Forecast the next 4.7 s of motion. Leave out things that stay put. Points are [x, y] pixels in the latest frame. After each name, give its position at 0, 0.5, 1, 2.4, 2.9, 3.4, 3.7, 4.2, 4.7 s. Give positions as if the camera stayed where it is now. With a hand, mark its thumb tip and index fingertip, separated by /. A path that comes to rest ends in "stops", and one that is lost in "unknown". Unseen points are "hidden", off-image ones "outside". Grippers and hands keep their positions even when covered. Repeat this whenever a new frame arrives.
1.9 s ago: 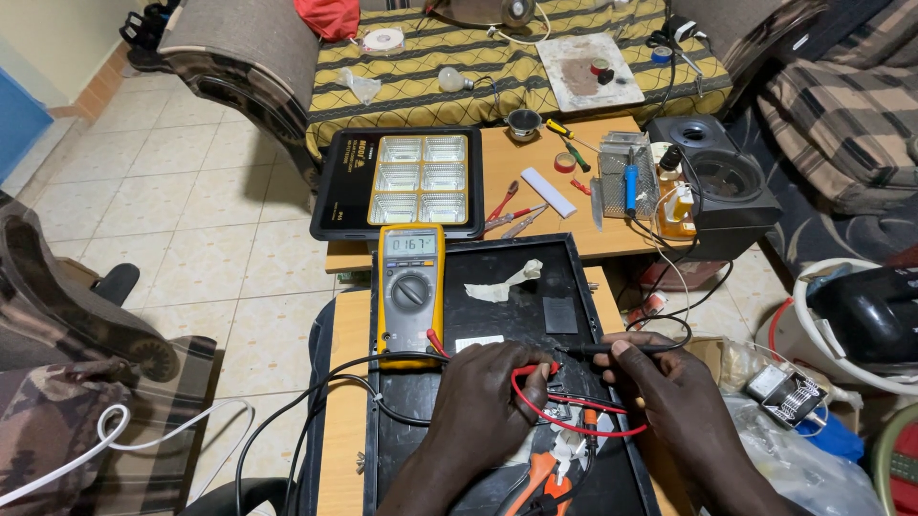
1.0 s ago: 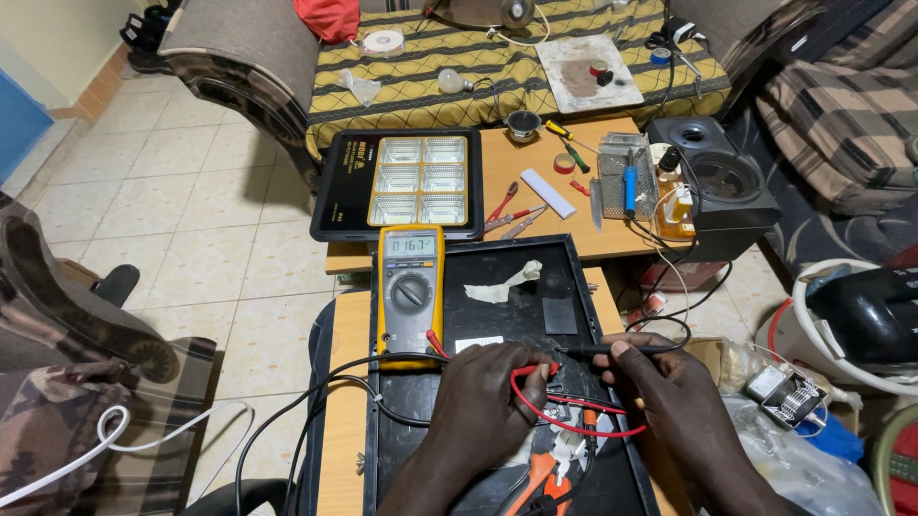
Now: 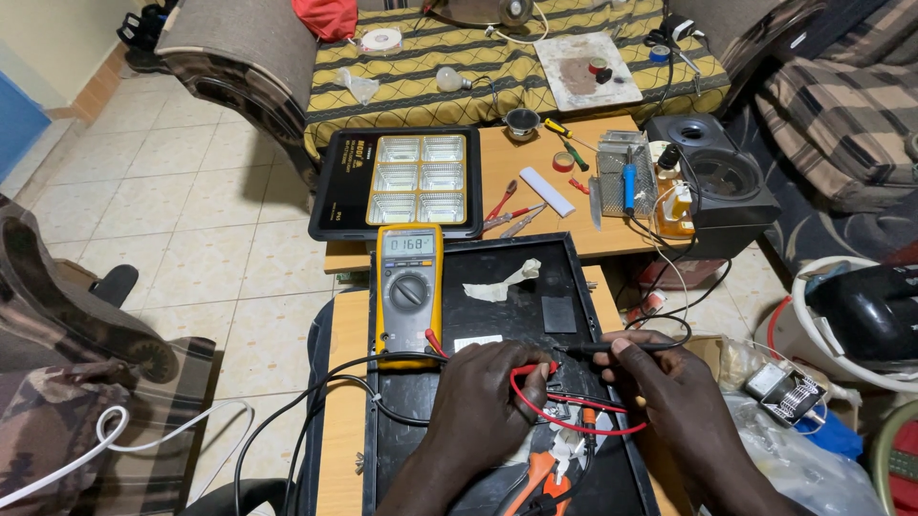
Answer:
red test probe: [538, 368] [534, 329] [545, 320] [489, 302] [476, 306] stops
black test probe: [602, 348] [631, 326] [557, 326] [512, 330] [502, 326] stops
orange-handled pliers: [548, 472] [548, 472] [548, 472] [546, 478] [605, 464] [679, 446] [733, 433] [748, 324] [686, 319]
left hand: [542, 365]/[547, 364] [534, 356]/[542, 337] [528, 375]/[548, 325] [516, 335]/[480, 300] [509, 331]/[481, 302] [498, 329]/[484, 305] [497, 330]/[484, 311] [498, 332]/[487, 311] [503, 328]/[492, 310]
right hand: [621, 339]/[599, 344] [641, 332]/[628, 316] [591, 381]/[575, 332] [568, 498]/[560, 486] unknown

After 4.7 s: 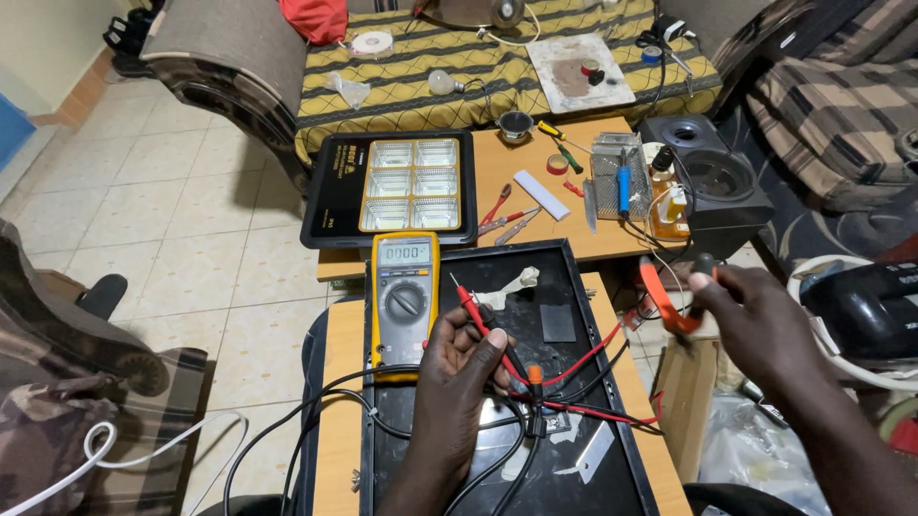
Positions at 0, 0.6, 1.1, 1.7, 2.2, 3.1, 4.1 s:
yellow digital multimeter: [403, 304] [403, 304] [403, 304] [403, 304] [403, 304] [403, 304] [386, 293]
red test probe: [472, 310] [471, 322] [466, 316] [465, 316] [496, 309] [617, 375] [610, 366]
black test probe: [495, 330] [493, 341] [488, 331] [487, 332] [515, 350] [618, 362] [619, 357]
orange-handled pliers: [680, 318] [535, 220] [522, 206] [512, 204] stops
black solar panel: [498, 388] [498, 388] [498, 388] [498, 388] [498, 388] [498, 388] [480, 380]
left hand: [497, 331]/[486, 313] [494, 338]/[488, 330] [493, 333]/[485, 330] [490, 335]/[489, 311] [514, 377]/[488, 303] [493, 396]/[466, 390] [436, 315]/[358, 274]
right hand: [695, 270]/[691, 309] [583, 228]/[582, 226] [566, 219]/[564, 220] [567, 208]/[572, 199] [495, 325]/[485, 336] [587, 373]/[605, 376] [575, 358]/[604, 366]

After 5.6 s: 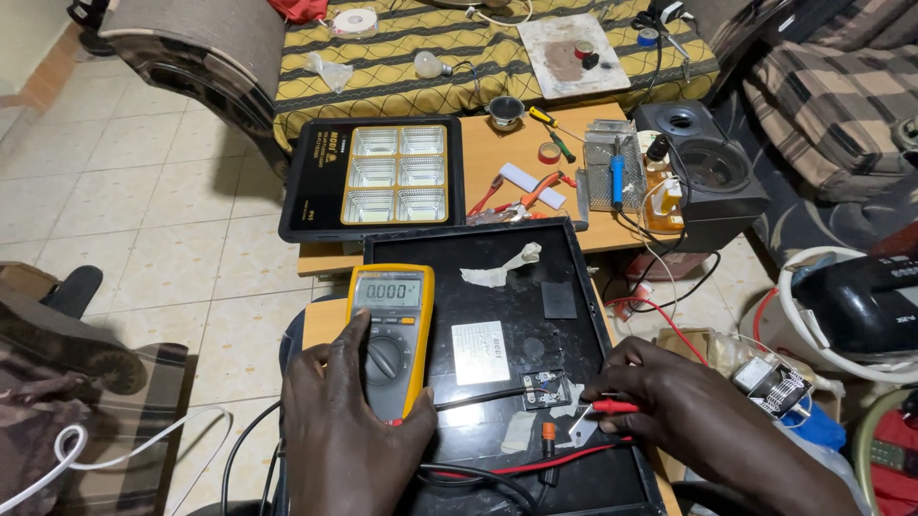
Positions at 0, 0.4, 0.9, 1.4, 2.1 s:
yellow digital multimeter: [386, 347] [388, 350] [389, 353] [391, 357] [402, 361]
red test probe: [614, 407] [601, 413] [599, 430] [601, 415] [595, 438]
black test probe: [611, 396] [607, 396] [601, 417] [603, 401] [598, 424]
left hand: [421, 398]/[357, 311] [420, 399]/[358, 313] [421, 403]/[360, 318] [423, 404]/[366, 320] [431, 408]/[379, 324]
right hand: [597, 420]/[583, 406] [603, 427]/[607, 413] [570, 452]/[580, 437] [590, 432]/[590, 417] [593, 454]/[598, 434]

